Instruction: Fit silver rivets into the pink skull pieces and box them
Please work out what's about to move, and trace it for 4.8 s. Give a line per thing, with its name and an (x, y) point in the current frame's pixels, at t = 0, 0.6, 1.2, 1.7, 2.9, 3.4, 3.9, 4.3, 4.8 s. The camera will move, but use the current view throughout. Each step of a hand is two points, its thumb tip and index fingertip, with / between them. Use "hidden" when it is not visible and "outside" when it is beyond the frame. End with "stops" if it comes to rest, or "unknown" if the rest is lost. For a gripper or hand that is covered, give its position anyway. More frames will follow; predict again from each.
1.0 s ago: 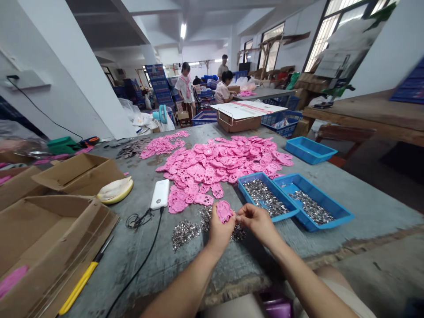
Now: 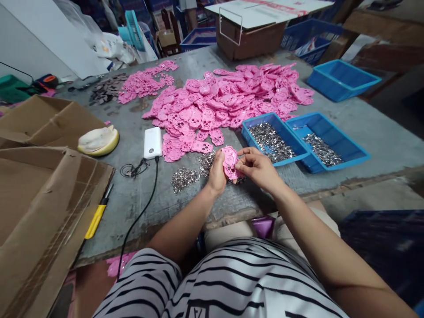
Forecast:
left hand: (224, 147)/(231, 150) (225, 146)/(236, 149) (245, 166)/(234, 151) (244, 165)/(234, 150) (242, 166)/(233, 150) (242, 166)/(233, 149) (245, 160)/(233, 148) stops
right hand: (235, 165)/(238, 170) (236, 166)/(236, 163) (266, 148)/(263, 150) (272, 138)/(268, 140) (267, 140)/(262, 141) (269, 139)/(264, 141) (248, 150)/(246, 155) (241, 157)/(240, 162) (240, 160)/(243, 166)

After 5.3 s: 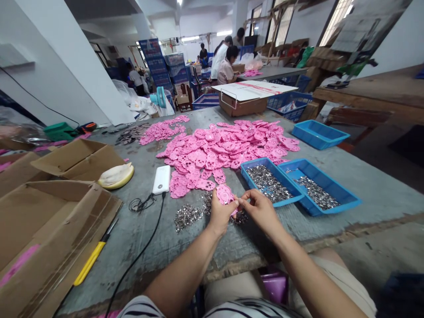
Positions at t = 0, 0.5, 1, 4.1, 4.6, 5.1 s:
left hand: (243, 200)/(226, 190) (218, 186)/(229, 182) (220, 186)/(230, 179) (239, 204)/(233, 192) (244, 202)/(234, 193) (241, 199)/(232, 193)

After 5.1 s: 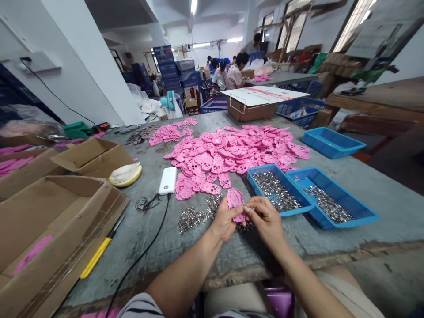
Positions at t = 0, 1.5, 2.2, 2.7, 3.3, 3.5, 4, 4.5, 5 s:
pink plastic skull piece: (236, 204) (234, 203) (232, 202) (231, 201) (231, 201) (230, 201) (228, 199) (231, 200) (237, 206)
left hand: (248, 206)/(238, 198) (248, 205)/(235, 196) (245, 205)/(233, 195) (245, 203)/(232, 196) (244, 203)/(232, 196) (243, 202)/(232, 196) (242, 203)/(229, 195) (242, 204)/(232, 194) (235, 199)/(240, 192)

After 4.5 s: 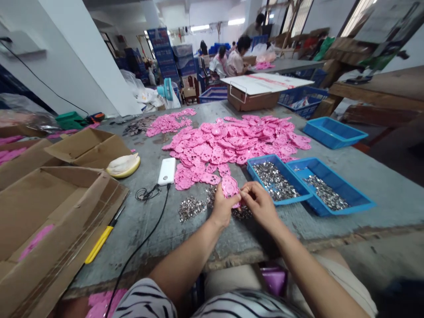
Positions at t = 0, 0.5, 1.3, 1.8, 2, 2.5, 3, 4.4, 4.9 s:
pink plastic skull piece: (231, 189) (237, 195) (238, 197) (238, 196) (240, 196) (240, 198) stops
left hand: (242, 193)/(232, 183) (235, 188)/(240, 181) (238, 191)/(242, 182) (239, 192)/(242, 183) (245, 200)/(242, 184) (245, 203)/(245, 187) stops
right hand: (242, 190)/(244, 197) (244, 194)/(245, 199) (243, 195)/(245, 201) (243, 195)/(245, 200) stops

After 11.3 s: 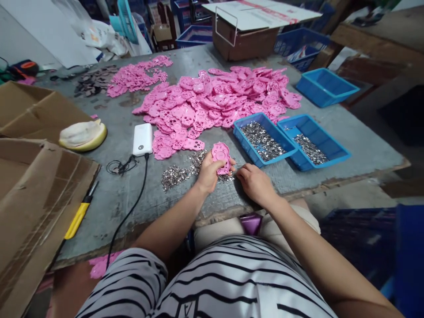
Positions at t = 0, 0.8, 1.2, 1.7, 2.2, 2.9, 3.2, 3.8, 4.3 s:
small silver rivet: hidden (241, 164) (234, 163) (234, 161) (236, 164) (239, 163) (239, 159) (235, 161) (233, 160)
left hand: (229, 160)/(225, 153) (238, 166)/(228, 156) (238, 162)/(225, 156) (238, 163)/(229, 159) (241, 166)/(230, 159) (234, 156)/(231, 157) (231, 155)/(232, 148) (237, 169)/(226, 150) (235, 166)/(227, 147)
right hand: (239, 175)/(236, 176) (240, 162)/(242, 166) (232, 163)/(233, 166) (234, 162)/(235, 164) (237, 162)/(239, 166) (239, 161)/(240, 167) (238, 159)/(242, 165) (235, 160)/(238, 166) (233, 160)/(237, 161)

